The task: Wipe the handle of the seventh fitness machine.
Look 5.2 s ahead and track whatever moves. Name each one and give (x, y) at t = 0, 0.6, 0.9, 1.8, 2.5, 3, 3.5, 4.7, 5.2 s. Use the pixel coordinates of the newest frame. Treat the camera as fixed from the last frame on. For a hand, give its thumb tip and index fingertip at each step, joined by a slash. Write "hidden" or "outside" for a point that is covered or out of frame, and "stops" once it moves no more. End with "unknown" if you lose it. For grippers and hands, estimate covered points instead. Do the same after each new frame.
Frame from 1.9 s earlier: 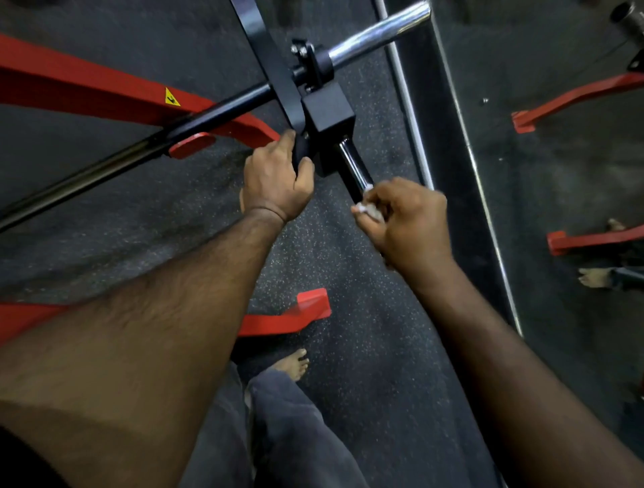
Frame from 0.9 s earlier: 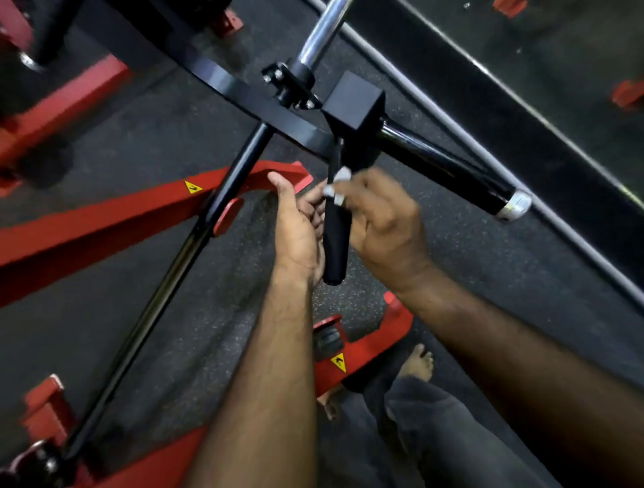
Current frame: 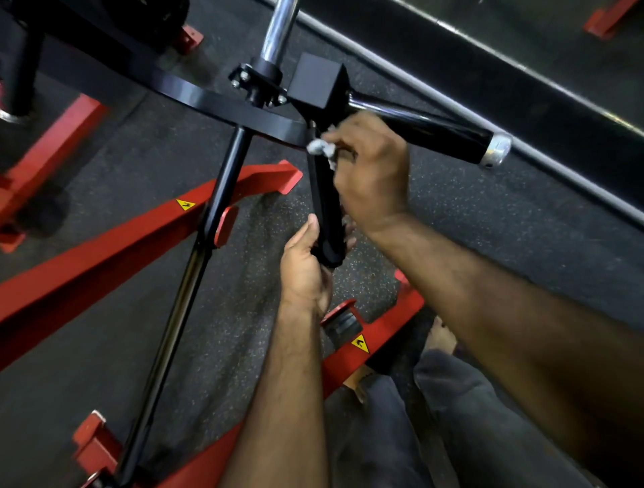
crumpled white wet wipe: (322, 149) (319, 189) (351, 209) (349, 245) hidden hidden (314, 242) (307, 227) (349, 243)
left hand: (318, 218)/(339, 212) (318, 222)/(342, 217) (309, 213)/(348, 215) (270, 195)/(300, 190) (256, 236)/(318, 208) (248, 246)/(317, 211) (251, 219)/(309, 198) (246, 227)/(265, 206) (268, 233)/(309, 212)
right hand: (338, 142)/(328, 145) (333, 178)/(321, 186) (356, 200)/(348, 193) (350, 247)/(332, 250) (306, 243)/(310, 237) (309, 264)/(311, 252) (322, 226)/(312, 213) (328, 195)/(306, 215) (343, 243)/(325, 235)

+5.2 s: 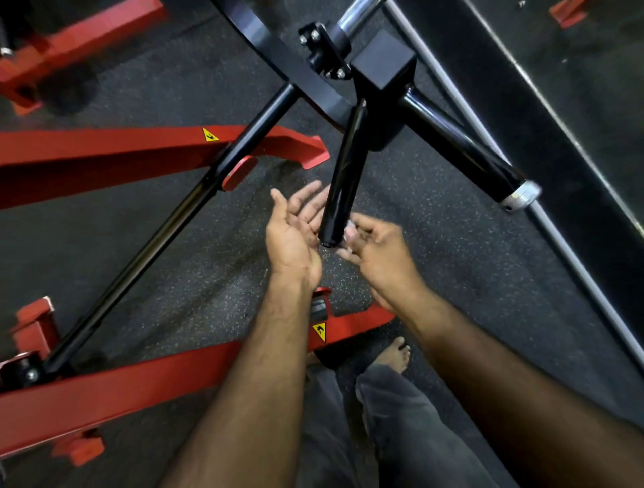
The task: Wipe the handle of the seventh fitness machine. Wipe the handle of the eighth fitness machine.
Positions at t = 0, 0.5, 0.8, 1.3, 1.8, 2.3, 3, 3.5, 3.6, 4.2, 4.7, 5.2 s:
crumpled white wet wipe: (349, 230) (320, 190) (339, 135) (344, 123) (339, 130) (335, 147) (344, 241) hidden hidden hidden hidden hidden
left hand: (278, 190)/(325, 187) (280, 200)/(343, 199) (275, 199)/(340, 202) (311, 178)/(340, 183) (310, 157)/(338, 142) (275, 172)/(309, 153) (324, 245)/(327, 247) unknown
right hand: (344, 228)/(330, 214) (312, 215)/(315, 205) (341, 154)/(343, 151) (331, 150)/(341, 154) (362, 144)/(349, 119) (354, 171)/(347, 144) (359, 256)/(347, 233) unknown

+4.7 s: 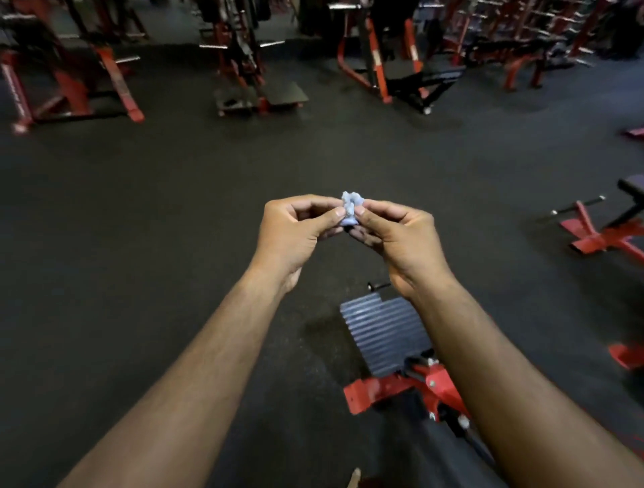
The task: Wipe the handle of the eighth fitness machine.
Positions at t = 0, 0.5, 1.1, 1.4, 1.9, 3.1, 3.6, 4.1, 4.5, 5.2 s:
crumpled white wet wipe: (350, 207) (319, 97) (427, 51) (503, 57) outside outside outside outside outside outside
left hand: (338, 208)/(338, 202) (315, 100)/(315, 99) (423, 52)/(424, 52) (504, 56)/(504, 55) outside outside outside outside outside outside
right hand: (353, 207)/(350, 199) (322, 100)/(322, 99) (428, 54)/(429, 53) (508, 58)/(511, 58) outside outside outside outside outside outside

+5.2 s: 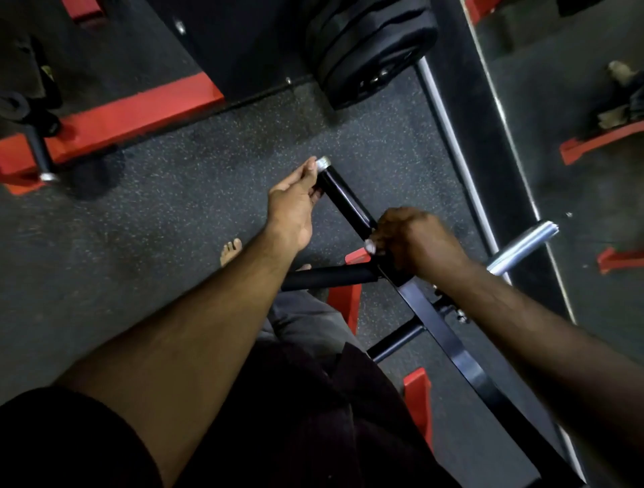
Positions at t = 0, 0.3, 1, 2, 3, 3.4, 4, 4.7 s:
crumpled white wet wipe: (370, 246) (334, 167) (351, 235) (315, 179) (329, 168) (312, 161) (340, 178) hidden
left hand: (317, 172)/(316, 167) (316, 173)/(316, 164) (317, 172)/(317, 165) (289, 164)/(314, 164) (283, 161)/(313, 165) (305, 175)/(312, 169) (308, 184)/(310, 166) (315, 196)/(309, 167)
right hand: (374, 231)/(370, 233) (338, 165)/(336, 165) (356, 180)/(350, 228) (334, 203)/(329, 190) (334, 181)/(333, 177) (333, 173)/(324, 175) (348, 190)/(346, 192) (361, 247)/(366, 249)

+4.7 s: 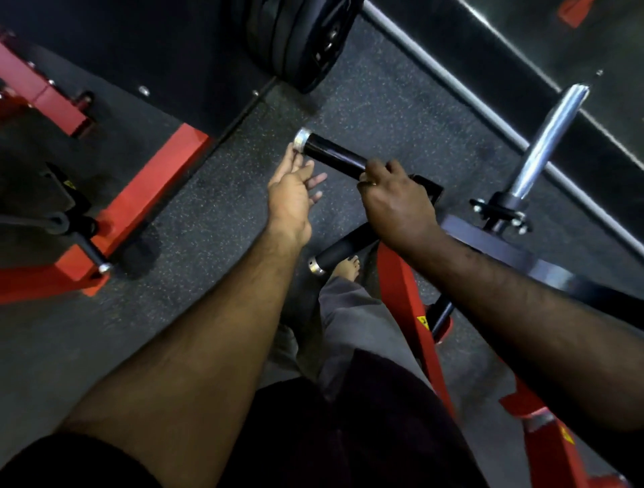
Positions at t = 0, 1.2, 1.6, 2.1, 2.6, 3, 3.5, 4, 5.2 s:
crumpled white wet wipe: hidden (343, 245) (334, 247) (377, 246) (367, 215) (337, 241) (359, 262) (366, 235) (390, 215)
left hand: (310, 167)/(294, 145) (310, 271)/(325, 252) (309, 267)/(323, 250) (308, 268)/(323, 250) (311, 266)/(322, 250) (309, 265)/(303, 248) (311, 265)/(318, 252) stops
right hand: (375, 195)/(380, 194) (343, 253)/(345, 246) (334, 251)/(336, 258) (387, 241)/(390, 235) (386, 230)/(375, 219) (402, 238)/(338, 234) (364, 252)/(368, 247) (355, 244)/(356, 239) (379, 225)/(386, 220)

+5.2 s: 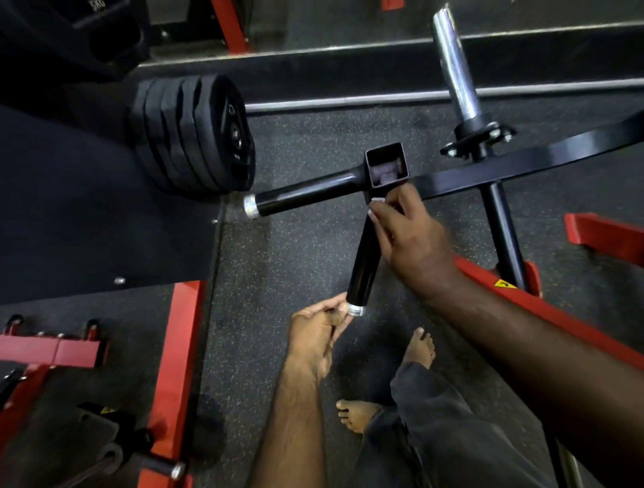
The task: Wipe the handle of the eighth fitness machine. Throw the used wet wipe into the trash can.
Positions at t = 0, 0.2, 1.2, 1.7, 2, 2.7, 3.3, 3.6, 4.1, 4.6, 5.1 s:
crumpled white wet wipe: (376, 202) (345, 280) (351, 283) (380, 275) (358, 232) (378, 301) hidden hidden hidden hidden hidden
left hand: (348, 311)/(349, 296) (345, 311)/(348, 296) (338, 310)/(349, 299) (343, 296)/(356, 273) (346, 295)/(331, 261) (360, 307)/(342, 283) unknown
right hand: (374, 219)/(377, 210) (336, 306)/(338, 300) (367, 306)/(345, 281) (383, 266)/(381, 261) (373, 239)/(362, 231) (382, 288)/(373, 283) unknown

